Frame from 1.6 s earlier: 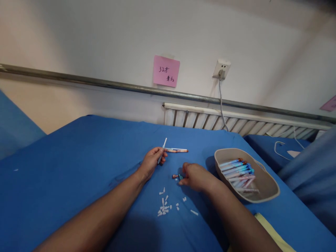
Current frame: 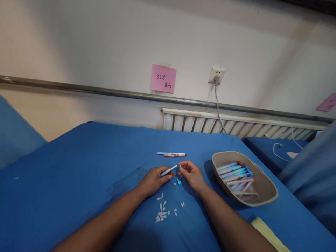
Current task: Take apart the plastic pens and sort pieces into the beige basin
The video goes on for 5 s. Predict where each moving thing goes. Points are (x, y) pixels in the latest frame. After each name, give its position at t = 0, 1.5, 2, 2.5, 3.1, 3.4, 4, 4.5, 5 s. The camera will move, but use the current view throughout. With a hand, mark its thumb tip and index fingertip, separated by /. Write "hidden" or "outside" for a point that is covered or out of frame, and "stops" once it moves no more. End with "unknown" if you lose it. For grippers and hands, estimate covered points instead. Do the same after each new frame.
light blue pen barrel: (168, 171) (167, 171) (164, 167) (165, 163) (168, 165) (168, 167) (165, 171) (166, 170) (166, 168)
orange and white pen tube: (181, 155) (181, 155) (181, 155) (178, 161) (177, 163) (175, 165) (171, 169) (173, 169) (176, 167)
small white plastic rod: (180, 167) (181, 177) (181, 176) (181, 176) (181, 176) (181, 176) hidden hidden hidden
left hand: (172, 177)/(174, 176) (172, 176)/(173, 177) (170, 171)/(171, 172) (168, 164)/(169, 170) (167, 165)/(167, 173) (167, 168)/(166, 176) (165, 168)/(167, 173) (169, 168)/(167, 167) (167, 164)/(165, 166)
right hand: (179, 168)/(179, 166) (182, 173)/(181, 175) (184, 161)/(181, 154) (180, 161)/(180, 162) (178, 162)/(178, 163) (178, 164)/(176, 165) (175, 169)/(171, 170) (172, 170)/(170, 171) (174, 167)/(172, 167)

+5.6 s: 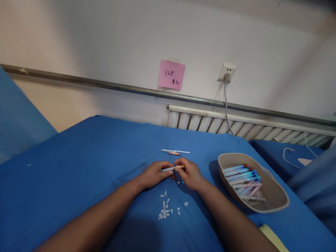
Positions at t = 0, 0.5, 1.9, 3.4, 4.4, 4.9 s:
light blue pen barrel: (167, 169) (166, 161) (165, 165) stops
orange and white pen tube: (178, 167) (173, 154) (173, 158) (175, 163) stops
turquoise pen cap: (183, 180) (183, 180) (181, 172) (189, 156) stops
left hand: (175, 172)/(176, 171) (171, 162)/(171, 163) (172, 167)/(169, 170) (174, 168)/(170, 175) stops
right hand: (176, 168)/(174, 164) (184, 186)/(184, 181) (181, 174)/(179, 171) (185, 154)/(186, 155) (183, 156)/(184, 158) (183, 155)/(182, 156)

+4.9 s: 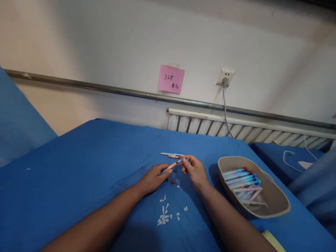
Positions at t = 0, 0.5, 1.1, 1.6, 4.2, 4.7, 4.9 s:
orange and white pen tube: (173, 165) (173, 163) (174, 166) (175, 168) (239, 161) (240, 162) (241, 164)
turquoise pen cap: (187, 160) (187, 160) (186, 160) (184, 163) (247, 160) (248, 161) (250, 162)
left hand: (173, 170)/(171, 177) (173, 168)/(170, 177) (174, 170)/(172, 178) (174, 172)/(175, 178) (238, 164)/(234, 165) (238, 165)/(234, 165) (242, 165)/(238, 163)
right hand: (182, 159)/(182, 159) (186, 158)/(187, 157) (189, 154)/(184, 159) (187, 156)/(181, 162) unknown

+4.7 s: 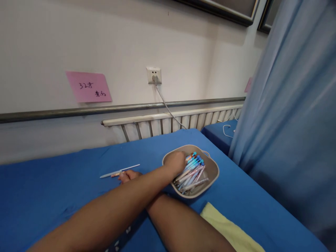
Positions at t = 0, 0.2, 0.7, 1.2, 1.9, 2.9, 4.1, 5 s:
orange and white pen tube: (188, 157) (187, 159) (188, 167) stops
turquoise pen cap: (194, 153) (194, 154) (193, 163) stops
light blue pen barrel: (108, 175) (108, 175) (108, 175) (108, 175) (103, 208) (90, 206) (89, 217) (96, 229)
thin white pen refill: (130, 167) (130, 167) (130, 167) (127, 181) (121, 205) (122, 194) (117, 203) (114, 214)
orange and white pen tube: (116, 174) (116, 174) (116, 174) (116, 174) (101, 228) (96, 237) stops
left hand: (185, 162)/(184, 162) (186, 161)/(184, 159) (79, 216)/(81, 215) (92, 216)/(97, 215) (85, 217)/(93, 205) (80, 213)/(85, 211) (88, 221)/(90, 209) (95, 233)/(105, 226)

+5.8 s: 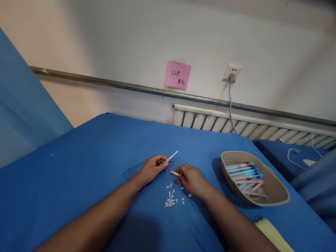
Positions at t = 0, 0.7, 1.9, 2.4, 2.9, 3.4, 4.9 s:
light blue pen barrel: (169, 160) (166, 163) (166, 167) (168, 168) (171, 165) (169, 167) (166, 162)
orange and white pen tube: (176, 174) (187, 157) (184, 166) (183, 168) (185, 165) (184, 166) (176, 156)
brown pen cap: (177, 181) (177, 181) (177, 181) (177, 181) (177, 181) (177, 181) (182, 167)
left hand: (170, 165)/(169, 163) (169, 165)/(171, 164) (170, 169)/(173, 169) (172, 172)/(174, 170) (170, 163)/(170, 162) (172, 168)/(170, 165) (170, 165)/(168, 163)
right hand: (179, 176)/(177, 176) (192, 156)/(189, 159) (181, 167)/(179, 168) (179, 169)/(178, 170) (181, 166)/(180, 167) (181, 166)/(179, 167) (180, 169)/(180, 167)

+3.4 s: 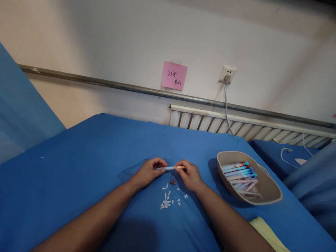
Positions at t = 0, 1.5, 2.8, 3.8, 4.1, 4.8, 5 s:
orange and white pen tube: (180, 167) (171, 158) (172, 166) (170, 160) (173, 164) stops
brown pen cap: (173, 182) (177, 169) hidden (178, 178) stops
small white plastic plug: hidden hidden (169, 191) (182, 161) (180, 162) stops
left hand: (168, 170)/(166, 167) (166, 167)/(164, 165) (170, 176)/(166, 180) (167, 166)/(167, 173) (169, 169)/(168, 176) (171, 170)/(173, 175) (171, 169)/(174, 172)
right hand: (177, 168)/(175, 169) (177, 170)/(176, 169) (169, 191)/(170, 188) (183, 159)/(182, 161) (183, 161)/(180, 162) (180, 162)/(182, 166) (181, 161)/(180, 161)

